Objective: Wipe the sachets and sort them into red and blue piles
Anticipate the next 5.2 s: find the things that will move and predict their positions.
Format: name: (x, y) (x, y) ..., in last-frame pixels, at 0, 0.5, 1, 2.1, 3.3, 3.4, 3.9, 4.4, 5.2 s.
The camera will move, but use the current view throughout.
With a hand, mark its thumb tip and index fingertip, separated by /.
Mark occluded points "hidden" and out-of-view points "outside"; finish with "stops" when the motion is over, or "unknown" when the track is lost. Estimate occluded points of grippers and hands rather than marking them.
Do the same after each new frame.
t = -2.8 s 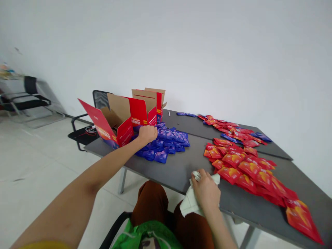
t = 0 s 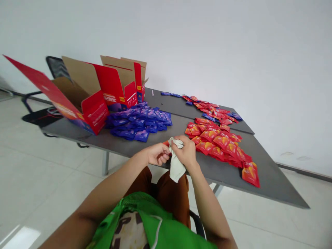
white cloth: (176, 163) (173, 164) (171, 150) (175, 157) (164, 164) (170, 159) (166, 168) (170, 162) (175, 153)
red sachet: (167, 144) (169, 144) (164, 146) (164, 147) (164, 142) (162, 147) (166, 147) (159, 148) (156, 138)
left hand: (169, 154)/(165, 154) (163, 153)/(164, 147) (167, 151)/(165, 149) (165, 149)/(164, 149) (160, 143)/(162, 145) (160, 144)/(163, 145) (162, 147)/(165, 148) (160, 149)/(164, 146) (150, 140)/(151, 139)
right hand: (174, 143)/(173, 141) (165, 146)/(167, 145) (169, 133)/(171, 132) (166, 140)/(167, 138) (157, 146)/(158, 144) (167, 140)/(168, 139) (157, 150)/(158, 147) (164, 139)/(166, 138) (177, 133)/(180, 134)

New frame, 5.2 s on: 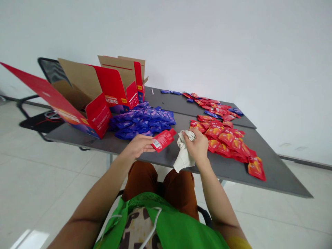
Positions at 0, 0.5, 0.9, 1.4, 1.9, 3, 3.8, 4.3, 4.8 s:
white cloth: (183, 154) (174, 167) (173, 167) (177, 170) (182, 168) (182, 170) (181, 173) (184, 173) (185, 172)
red sachet: (163, 140) (190, 128) (205, 122) (205, 129) (201, 130) (200, 132) (202, 133) (212, 136) (210, 133)
right hand: (184, 134)/(186, 134) (174, 150)/(175, 148) (175, 151)/(178, 147) (178, 154)/(181, 151) (182, 156)/(183, 154) (180, 153)/(183, 153) (180, 154)/(183, 152) (190, 154)/(193, 154) (189, 153)/(192, 153)

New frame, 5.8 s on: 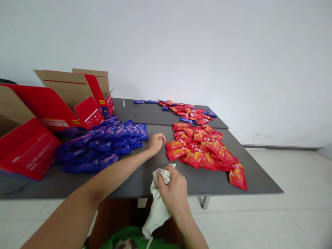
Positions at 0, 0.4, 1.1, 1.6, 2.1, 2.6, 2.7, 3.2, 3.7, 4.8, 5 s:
white cloth: (158, 204) (163, 185) hidden hidden (167, 192) (147, 179) (144, 179) (151, 175) (158, 188) (159, 178) (168, 191)
blue sachet: (186, 120) (186, 120) (186, 120) (181, 120) (167, 120) (142, 169) (139, 180) (139, 174) (148, 159) (148, 164) (149, 160)
left hand: (160, 139)/(165, 141) (166, 115)/(169, 117) (189, 121)/(187, 114) (184, 114)/(183, 112) (165, 115)/(162, 126) (138, 171)/(129, 161) (139, 181)/(138, 174) (135, 186)/(143, 179) (130, 188)/(143, 180) (148, 180)/(145, 162) (149, 173)/(144, 161)
right hand: (161, 172)/(162, 177) (165, 179)/(164, 177) unknown

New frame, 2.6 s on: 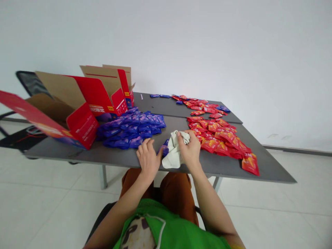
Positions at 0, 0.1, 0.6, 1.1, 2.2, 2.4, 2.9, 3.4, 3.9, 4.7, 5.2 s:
white cloth: (173, 152) (169, 154) (170, 155) (177, 165) (181, 154) (193, 157) (158, 166) (166, 166) (173, 156) (172, 167) (169, 169)
blue sachet: (165, 148) (163, 157) (162, 153) (169, 141) (169, 145) (169, 142) (162, 146) (157, 155) (161, 152) (162, 151) (121, 114)
left hand: (162, 149)/(154, 141) (163, 157)/(162, 152) (160, 160)/(165, 157) (156, 162)/(165, 157) (170, 157)/(167, 143) (169, 152)/(165, 143) (158, 149)/(162, 148) (158, 150)/(161, 148) (157, 154)/(162, 149) (162, 152)/(161, 150) (111, 110)/(112, 108)
right hand: (179, 134)/(180, 135) (168, 141)/(170, 137) (162, 139)/(166, 138) (163, 152)/(165, 149) (181, 129)/(183, 132) (195, 135)/(197, 136) (153, 145)/(156, 147) (160, 145)/(163, 146) (169, 140)/(174, 140) (168, 145)/(171, 145) (166, 149)/(170, 150)

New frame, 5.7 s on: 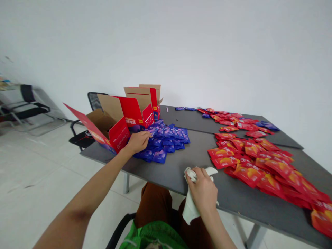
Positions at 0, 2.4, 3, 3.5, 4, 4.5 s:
white cloth: (191, 197) (210, 188) (187, 191) (187, 189) (198, 191) (189, 185)
blue sachet: (206, 116) (205, 132) (178, 179) (177, 175) (183, 174) (180, 173)
left hand: (148, 139)/(153, 137) (197, 132)/(198, 134) (179, 172)/(184, 172) (178, 171)/(184, 168) (178, 170)/(184, 167) (175, 168)/(180, 162)
right hand: (188, 173)/(191, 174) (204, 174)/(205, 177) (182, 165)/(187, 166) (183, 162)/(188, 164) (194, 163)/(199, 165) (190, 162)/(195, 164)

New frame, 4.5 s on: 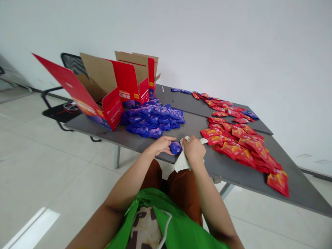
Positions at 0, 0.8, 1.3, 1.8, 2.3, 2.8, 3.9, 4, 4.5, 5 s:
white cloth: (183, 158) (189, 158) (187, 152) (182, 150) (179, 157) (184, 158) (188, 156) (197, 164) (181, 170) (184, 172)
blue sachet: (176, 147) (176, 146) (176, 147) (174, 146) (172, 147) (174, 152) (177, 145) (176, 149) (145, 100) (146, 105)
left hand: (171, 144)/(175, 139) (177, 146)/(170, 136) (171, 149)/(173, 151) (172, 149)/(172, 153) (169, 150)/(169, 153) (170, 151)/(171, 153) (170, 151)/(171, 154) (164, 149)/(166, 153) (139, 102)/(135, 94) (137, 99)/(138, 97)
right hand: (185, 139)/(190, 141) (191, 137)/(194, 140) (185, 132)/(187, 134) (179, 133)/(183, 134) (170, 139)/(172, 139) (175, 138)/(178, 138) (189, 138)/(191, 140) (200, 140)/(203, 144) (183, 150)/(184, 153) (183, 149)/(184, 153)

